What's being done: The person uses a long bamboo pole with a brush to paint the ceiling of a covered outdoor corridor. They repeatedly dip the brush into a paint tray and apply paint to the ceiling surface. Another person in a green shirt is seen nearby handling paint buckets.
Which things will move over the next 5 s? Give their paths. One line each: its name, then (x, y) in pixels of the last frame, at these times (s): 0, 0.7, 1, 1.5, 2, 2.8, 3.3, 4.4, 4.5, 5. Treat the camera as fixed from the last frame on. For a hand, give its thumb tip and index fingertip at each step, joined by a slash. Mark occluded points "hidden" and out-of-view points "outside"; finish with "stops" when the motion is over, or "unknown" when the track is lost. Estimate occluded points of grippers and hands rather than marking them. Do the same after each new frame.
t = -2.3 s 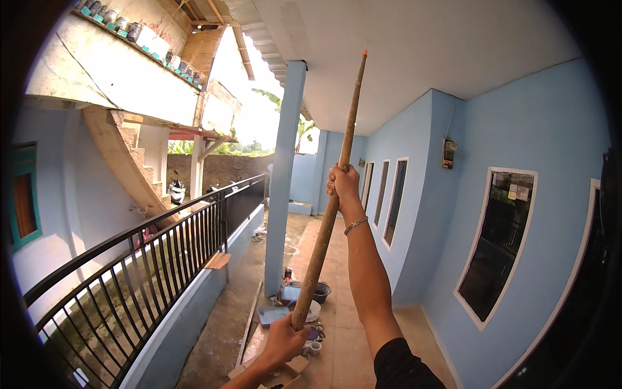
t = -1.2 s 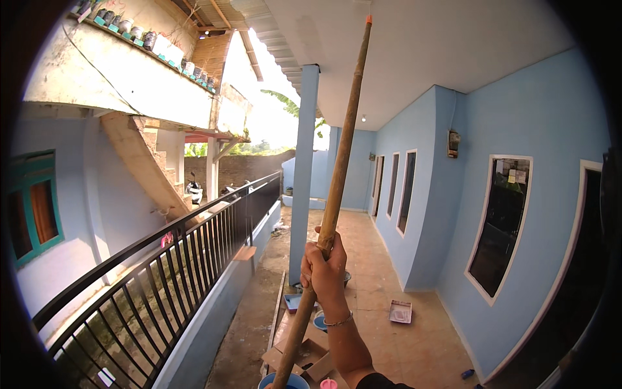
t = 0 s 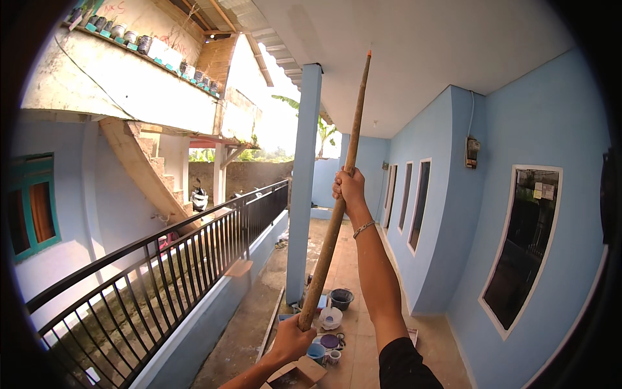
long bamboo pole with paint roller: (350, 163) (262, 217) (248, 221) (324, 160) (332, 154) (219, 226) (285, 166) (384, 366) (391, 383) outside
left hand: (315, 330)/(310, 327) outside outside (282, 352)/(277, 347) (297, 327)/(292, 325) outside (241, 366)/(236, 360) outside outside outside
right hand: (338, 173)/(342, 170) (205, 321)/(217, 300) (201, 297)/(212, 277) (312, 169)/(317, 167) (321, 164)/(325, 163) (169, 313)/(179, 293) (276, 176)/(280, 174) unknown

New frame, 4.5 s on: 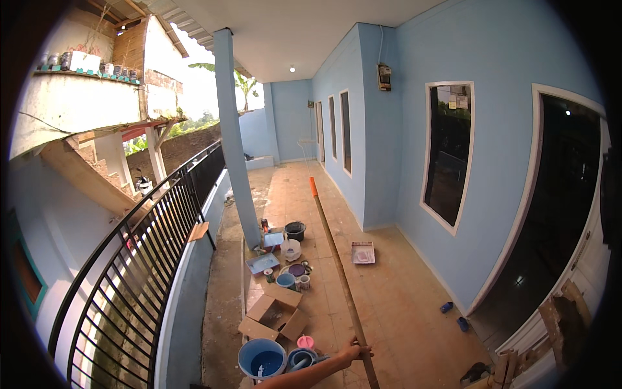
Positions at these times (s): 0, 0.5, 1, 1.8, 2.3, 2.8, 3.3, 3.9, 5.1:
long bamboo pole with paint roller: (339, 267) (393, 340) (387, 312) (384, 297) (389, 309) (387, 306) (389, 305) (387, 304) (327, 201)
left hand: (369, 347)/(364, 339) (401, 368)/(399, 367) (397, 339)/(395, 341) (387, 324)/(385, 328) (386, 331)/(387, 335) (374, 340)/(376, 344) (372, 348)/(369, 351) (360, 345)/(359, 348) (335, 371)/(337, 371)
right hand: outside outside (414, 376)/(417, 388) (405, 342)/(409, 353) (424, 369)/(429, 379) (416, 362)/(421, 372) (419, 357)/(424, 366) (412, 363)/(418, 368) (323, 340)/(325, 346)

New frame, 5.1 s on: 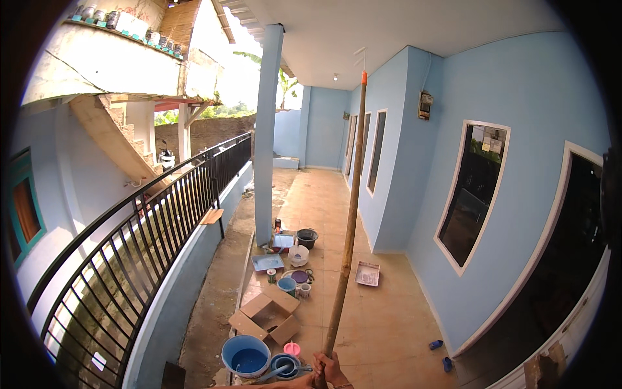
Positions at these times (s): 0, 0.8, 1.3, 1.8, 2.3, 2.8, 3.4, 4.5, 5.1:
long bamboo pole with paint roller: (352, 222) (217, 150) (230, 129) (257, 103) (242, 119) (204, 141) (199, 146) (258, 96) (236, 129)
left hand: (320, 386)/(321, 386) (200, 291)/(194, 290) (216, 233)/(212, 229) (245, 176)/(243, 176) (228, 206)/(227, 201) (193, 292)/(189, 288) (191, 311)/(186, 309) (243, 164)/(241, 164) (216, 252)/(213, 250)
right hand: (315, 354)/(316, 360) (196, 185)/(202, 200) (219, 141)/(224, 150) (251, 111)/(257, 114) (234, 128)/(241, 133) (182, 184)/(189, 195) (173, 194)/(180, 208) (252, 103)/(257, 107) (222, 160)/(221, 165)

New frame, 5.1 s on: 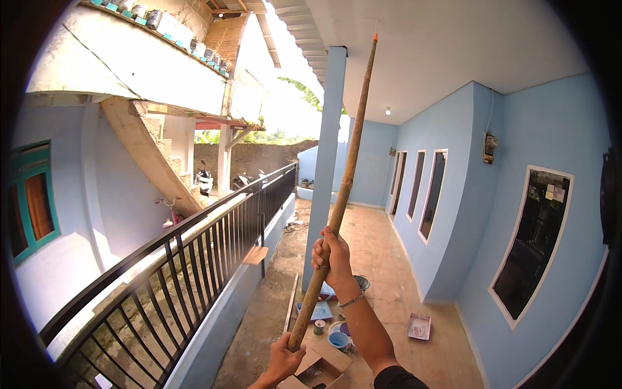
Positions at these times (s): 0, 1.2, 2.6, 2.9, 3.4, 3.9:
long bamboo pole with paint roller: (348, 180) (323, 147) (254, 205) (309, 154) (341, 112) (328, 138)
left hand: (305, 347)/(299, 343) (276, 341)/(270, 334) outside (259, 364)/(250, 357) (308, 239)/(304, 234) (289, 294)/(282, 289)
right hand: (327, 226)/(324, 233) (304, 163)/(319, 147) (215, 256)/(248, 217) (291, 175)/(306, 155) (332, 121)/(338, 119) (315, 153)/(323, 143)

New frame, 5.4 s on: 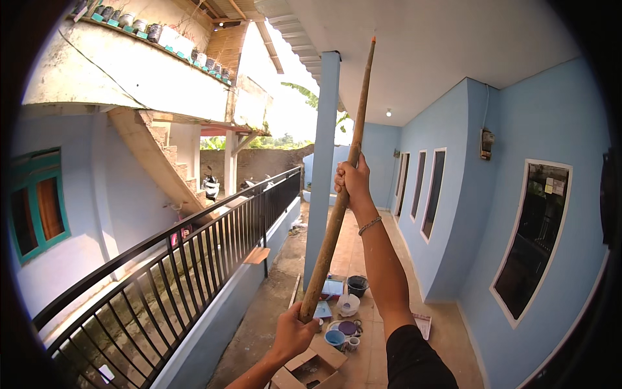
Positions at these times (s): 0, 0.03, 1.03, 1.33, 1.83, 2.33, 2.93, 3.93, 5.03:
long bamboo pole with paint roller: (355, 152) (358, 148) (358, 170) (384, 221) (423, 326) outside outside (439, 387) outside
left hand: (317, 323)/(311, 314) (325, 311)/(319, 303) (320, 346)/(312, 339) outside outside outside outside outside outside
right hand: (339, 166)/(346, 154) (344, 162)/(350, 151) (339, 205)/(353, 186) (356, 294)/(360, 281) outside unknown

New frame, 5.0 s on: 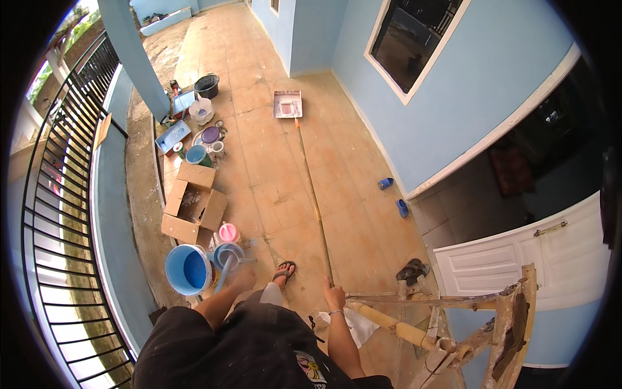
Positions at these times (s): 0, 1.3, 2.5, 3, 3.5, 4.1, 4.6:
long bamboo pole with paint roller: (315, 199) (287, 176) (35, 196) hidden hidden hidden hidden
left hand: (254, 279)/(254, 276) (274, 312)/(275, 293) (140, 322)/(136, 319) (76, 260)/(73, 256) (36, 204)/(34, 200) (55, 239)/(52, 237) (73, 301)/(70, 301)
right hand: (326, 278)/(331, 291) (332, 333)/(332, 330) (63, 271)/(72, 274) unknown

